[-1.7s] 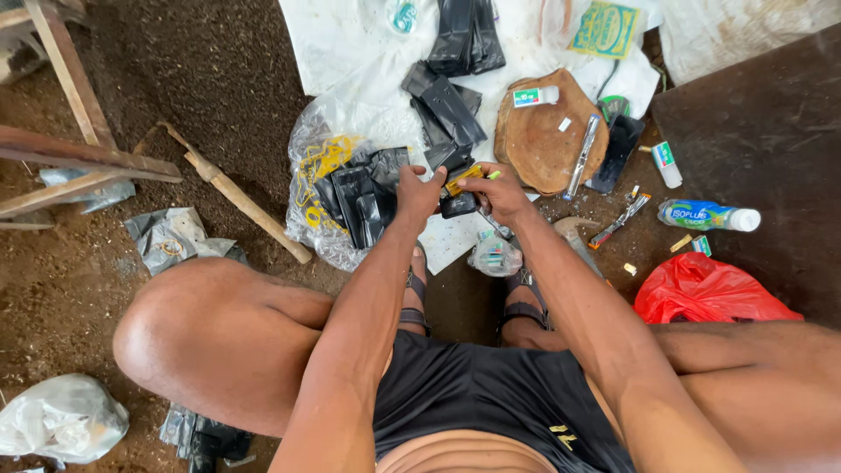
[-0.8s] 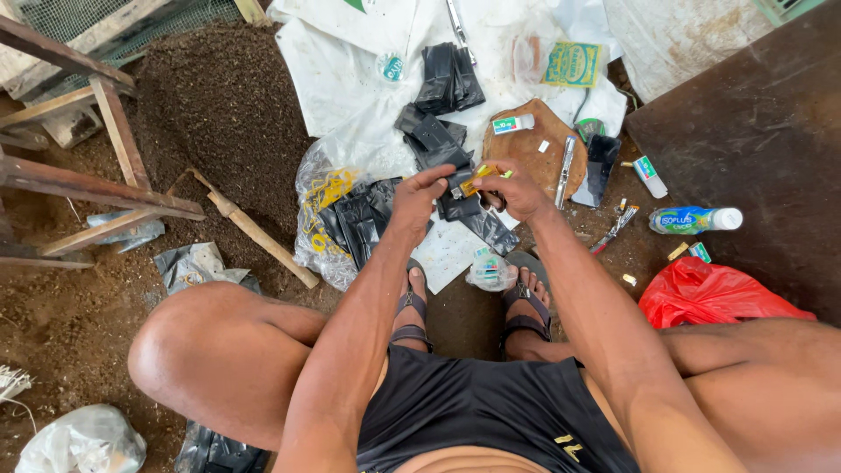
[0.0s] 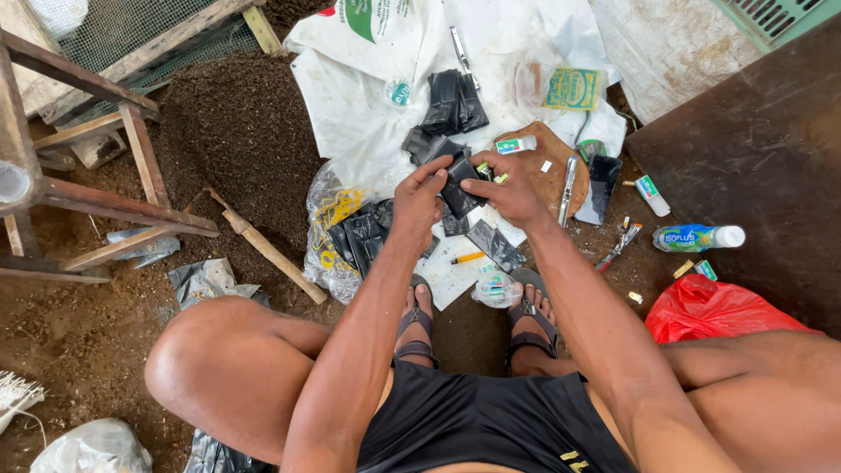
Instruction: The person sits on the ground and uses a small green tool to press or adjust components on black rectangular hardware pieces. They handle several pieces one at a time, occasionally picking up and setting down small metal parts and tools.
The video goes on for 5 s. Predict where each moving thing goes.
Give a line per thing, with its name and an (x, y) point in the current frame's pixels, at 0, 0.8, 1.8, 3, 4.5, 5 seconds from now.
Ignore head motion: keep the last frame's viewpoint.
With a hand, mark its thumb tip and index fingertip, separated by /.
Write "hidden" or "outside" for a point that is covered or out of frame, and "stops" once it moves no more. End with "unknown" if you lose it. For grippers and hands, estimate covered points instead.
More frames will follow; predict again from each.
bundle of black plastic polybags: (449, 173) (425, 134) (417, 115) (380, 98) (390, 90) (394, 83)
small green and metal stapler: (491, 173) (501, 152) (499, 146) (469, 147) (460, 161) (463, 157)
left hand: (446, 173)/(449, 160) (427, 150)/(428, 128) (431, 139)/(426, 117) (417, 135)/(393, 92) (427, 148)/(397, 86) (426, 155)/(407, 85)
right hand: (465, 185)/(463, 173) (462, 169)/(479, 146) (470, 143)/(472, 151) (459, 166)/(462, 137) (448, 163)/(460, 147) (462, 168)/(471, 123)

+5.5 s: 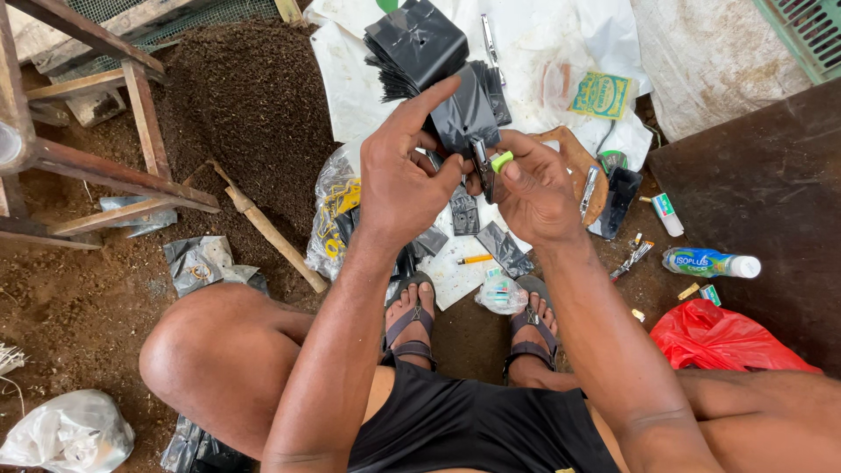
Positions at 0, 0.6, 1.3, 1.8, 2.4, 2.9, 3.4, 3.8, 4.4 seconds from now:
bundle of black plastic polybags: (436, 76) (445, 76) (452, 80) (448, 81) (450, 83) (448, 81) (453, 82) (458, 87) (477, 113)
small green and metal stapler: (491, 166) (491, 166) (493, 157) (507, 156) (505, 154) (504, 163) (493, 166) (495, 162) (563, 130)
left hand: (455, 158)/(453, 81) (457, 163)/(461, 82) (467, 169)/(469, 87) (461, 170)/(465, 86) (466, 170)/(467, 86) (454, 135)/(465, 82) (458, 138)/(470, 87) (453, 148)/(473, 92) (467, 150)/(480, 118)
right hand: (510, 166)/(483, 140) (504, 162)/(482, 143) (501, 156)/(491, 148) (522, 148)/(499, 140) (518, 146)/(503, 143) (520, 153)/(494, 152) (507, 161)/(494, 169) (507, 159)/(492, 154) (520, 136)/(518, 110)

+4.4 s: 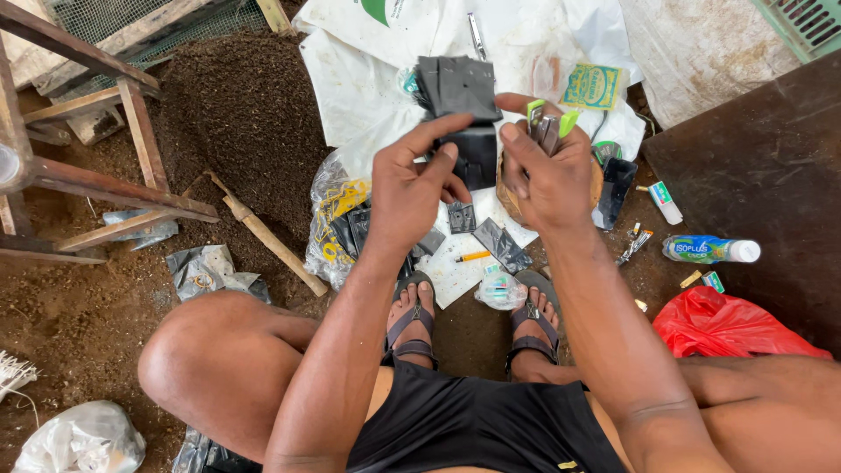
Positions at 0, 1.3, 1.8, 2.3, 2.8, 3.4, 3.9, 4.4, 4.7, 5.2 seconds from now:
bundle of black plastic polybags: (463, 113) (417, 91) (408, 82) (421, 85) (425, 89) (429, 92) (426, 91) (430, 93) stops
small green and metal stapler: (549, 126) (511, 144) (475, 168) (468, 164) (468, 162) (466, 155) (487, 155) (484, 155) (491, 151) (471, 170)
left hand: (454, 149)/(467, 118) (421, 129)/(413, 99) (424, 125)/(412, 91) (439, 138)/(428, 99) (444, 140)/(432, 101) (448, 142)/(435, 104) (444, 143)/(431, 101) (447, 146)/(435, 104) (435, 127)/(437, 103) (431, 125)/(435, 101)
right hand: (506, 133)/(504, 107) (472, 165)/(472, 150) (493, 150)/(462, 146) (483, 154)/(455, 145) (481, 152)/(460, 146) (476, 154)/(467, 150) (502, 143)/(480, 135) (497, 145)/(483, 138) (506, 139)/(485, 134) (486, 158)/(467, 163)

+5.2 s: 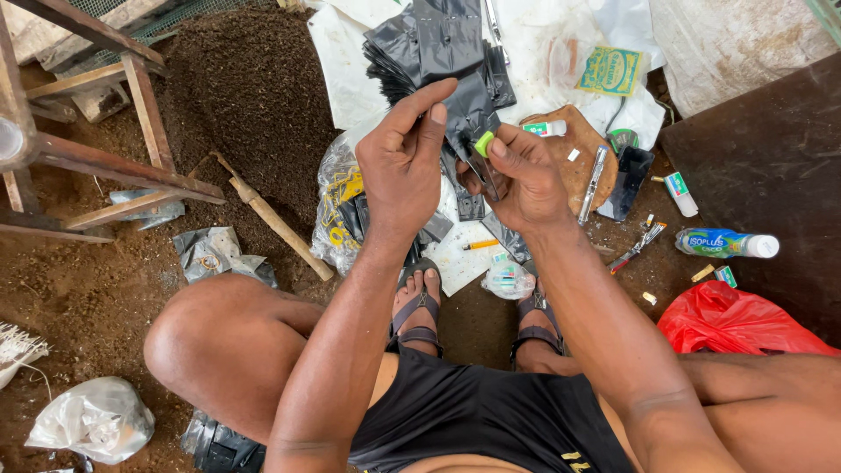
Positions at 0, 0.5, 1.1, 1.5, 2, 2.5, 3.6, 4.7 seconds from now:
bundle of black plastic polybags: (444, 68) (449, 70) (471, 90) (476, 88) (462, 90) (454, 82) (439, 76) (452, 81)
small green and metal stapler: (482, 155) (477, 155) (567, 127) (564, 114) (552, 124) (546, 118) (482, 154) (483, 149)
left hand: (441, 107)/(446, 81) (446, 108)/(451, 83) (447, 123)/(448, 70) (456, 122)/(465, 90) (451, 117)/(457, 94) (448, 112)/(453, 88) (435, 105)/(442, 83) (444, 109)/(452, 88)
right hand: (498, 143)/(478, 148) (490, 146)/(474, 143) (519, 122)/(527, 118) (513, 123)/(520, 97) (502, 125)/(506, 129) (504, 124)/(507, 129) (495, 149)/(470, 137) (490, 143)/(480, 139)

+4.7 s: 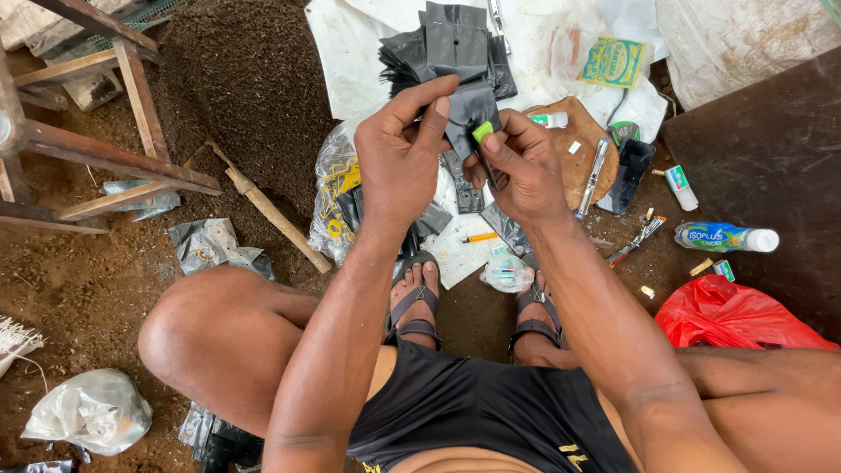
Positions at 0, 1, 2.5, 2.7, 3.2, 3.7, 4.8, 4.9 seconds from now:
bundle of black plastic polybags: (452, 72) (448, 73) (447, 70) (448, 71) (447, 71) (449, 74) (462, 86) (462, 81)
small green and metal stapler: (484, 142) (498, 137) (484, 150) (481, 151) (477, 150) (520, 137) (550, 119) (560, 110)
right hand: (491, 136)/(480, 132) (512, 127)/(492, 126) (499, 145)/(470, 134) (494, 146)/(468, 135) (490, 146)/(472, 145) (490, 146)/(490, 124) (508, 116)/(513, 124) (512, 109)/(517, 125)

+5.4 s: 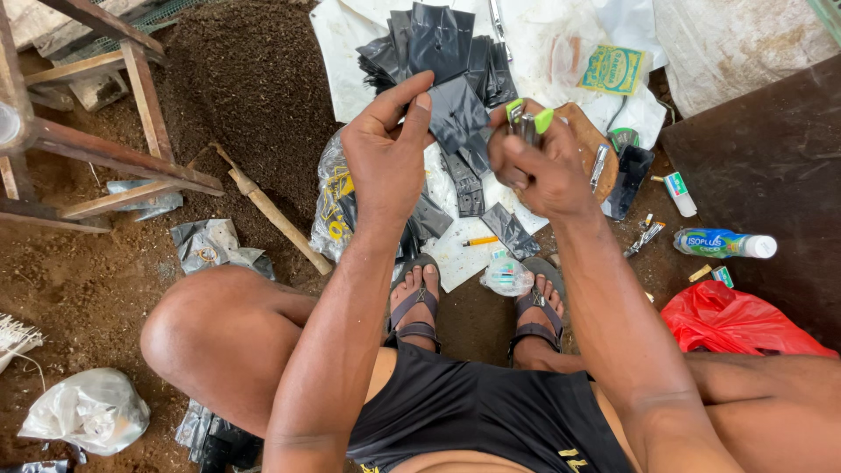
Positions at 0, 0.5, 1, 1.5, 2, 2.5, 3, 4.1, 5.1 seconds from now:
bundle of black plastic polybags: (436, 74) (435, 70) (452, 78) (455, 80) (451, 81) (453, 79) (447, 77) (460, 88) (487, 132)
small green and metal stapler: (528, 122) (483, 153) (487, 147) (485, 144) (500, 143) (504, 143) (475, 157) (531, 132) (546, 116)
left hand: (424, 97)/(426, 76) (428, 98)/(429, 76) (443, 107)/(447, 85) (448, 108)/(453, 88) (441, 106)/(446, 86) (442, 107)/(447, 86) (441, 104)/(443, 84) (449, 103)/(454, 82) (477, 142)/(493, 132)
right hand: (509, 140)/(495, 122) (502, 138)/(477, 134) (502, 135)/(473, 126) (493, 137)/(481, 137) (515, 128)/(489, 127) (520, 133)/(491, 126) (489, 148)/(468, 149) (491, 141)/(493, 134) (507, 111)/(516, 123)

